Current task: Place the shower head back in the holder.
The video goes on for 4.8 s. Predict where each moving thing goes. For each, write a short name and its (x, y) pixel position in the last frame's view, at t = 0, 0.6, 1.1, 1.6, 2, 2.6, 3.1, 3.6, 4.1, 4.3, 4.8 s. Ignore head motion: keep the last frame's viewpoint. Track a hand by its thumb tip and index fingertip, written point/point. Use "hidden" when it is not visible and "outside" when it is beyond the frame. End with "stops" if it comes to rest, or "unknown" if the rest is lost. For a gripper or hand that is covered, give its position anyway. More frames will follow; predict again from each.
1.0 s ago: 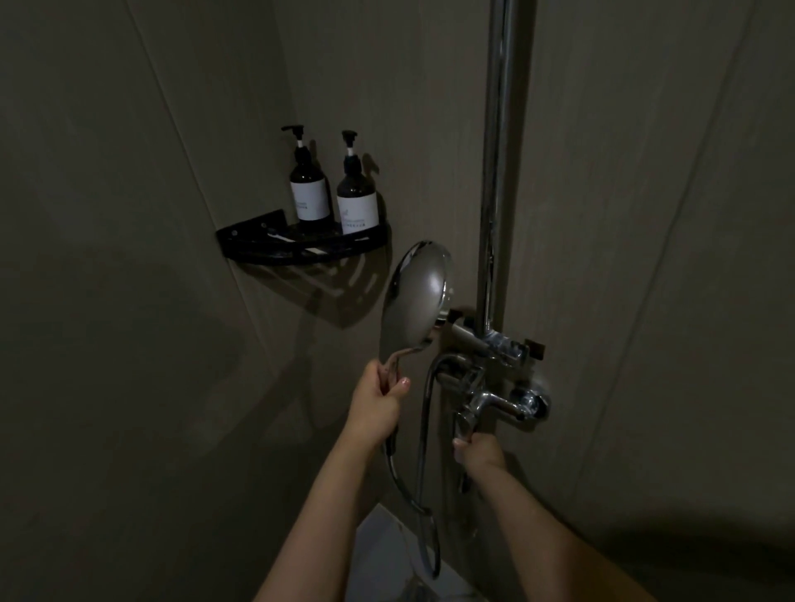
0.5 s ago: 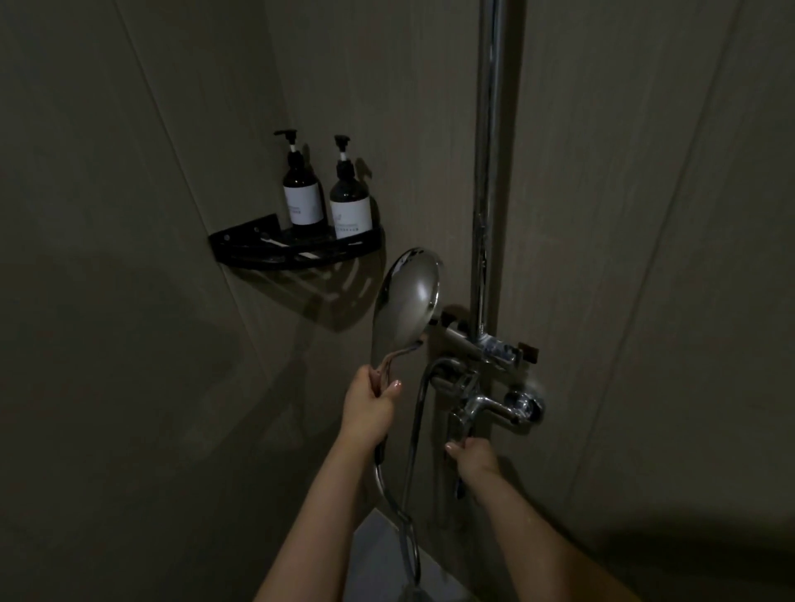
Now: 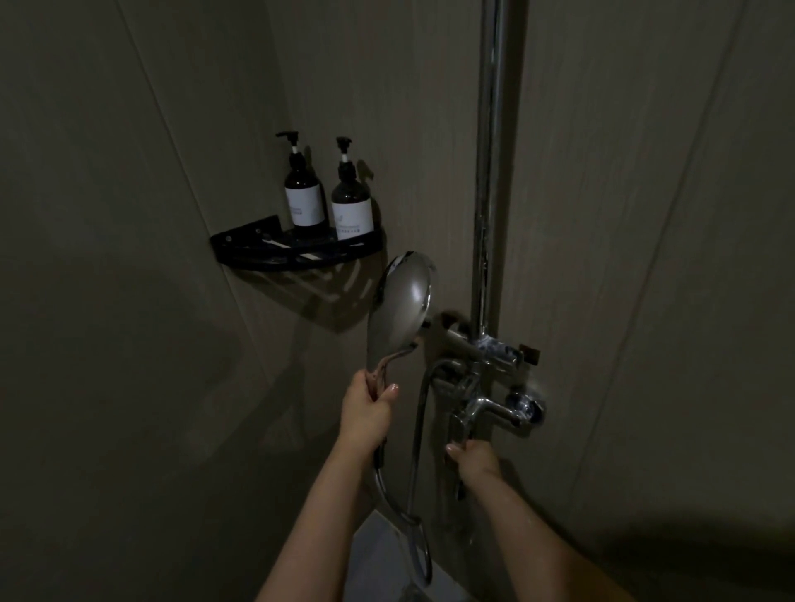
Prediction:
chrome handheld shower head: (400, 319) (403, 317) (390, 320) (389, 322) (384, 325) (371, 320) (393, 324) (398, 330) (370, 312) (383, 300) (406, 304)
left hand: (394, 385)/(389, 384) (398, 381)/(392, 383) (387, 384)/(382, 385) (383, 388)/(378, 389) (373, 388)/(366, 392) (371, 389)/(367, 390) (384, 390)/(381, 387) (376, 396)/(367, 396) (368, 382)/(367, 373) (370, 369)/(374, 358) (383, 370)/(384, 355)
right hand: (450, 449)/(455, 458) (448, 450)/(455, 457) (457, 428)/(458, 442) (475, 330)/(446, 324) (449, 391)/(427, 407) (436, 460)/(465, 459) (448, 454)/(458, 460) (447, 458)/(453, 462) (453, 453)/(459, 460) (457, 449)/(465, 462) (454, 452)/(461, 471)

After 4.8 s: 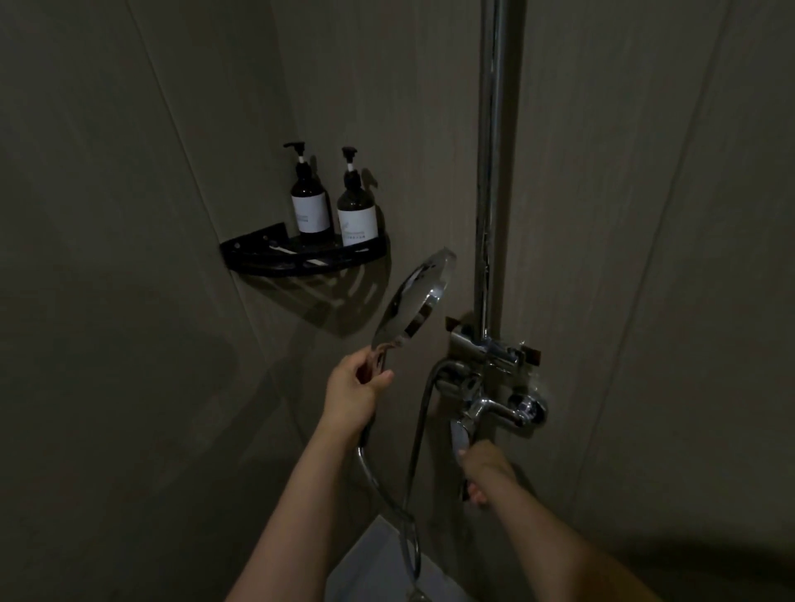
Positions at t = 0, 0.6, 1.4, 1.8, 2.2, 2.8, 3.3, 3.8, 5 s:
chrome handheld shower head: (411, 307) (367, 327) (505, 298) (581, 240) (578, 196) (549, 204) (535, 205) (551, 240) (541, 243)
left hand: (389, 371)/(390, 356) (386, 373)/(397, 362) (502, 336)/(506, 318) (558, 285)/(564, 267) (551, 243)/(553, 223) (526, 245)/(528, 225) (521, 255)/(529, 238) (524, 286)/(533, 279) (519, 287)/(530, 283)
right hand: (458, 452)/(465, 471) (388, 397)/(380, 382) (481, 376)/(481, 340) (532, 343)/(536, 315) (525, 371)/(529, 374) (518, 387)/(516, 384) (518, 289)/(518, 264) (527, 322)/(522, 292) (530, 329)/(520, 308)

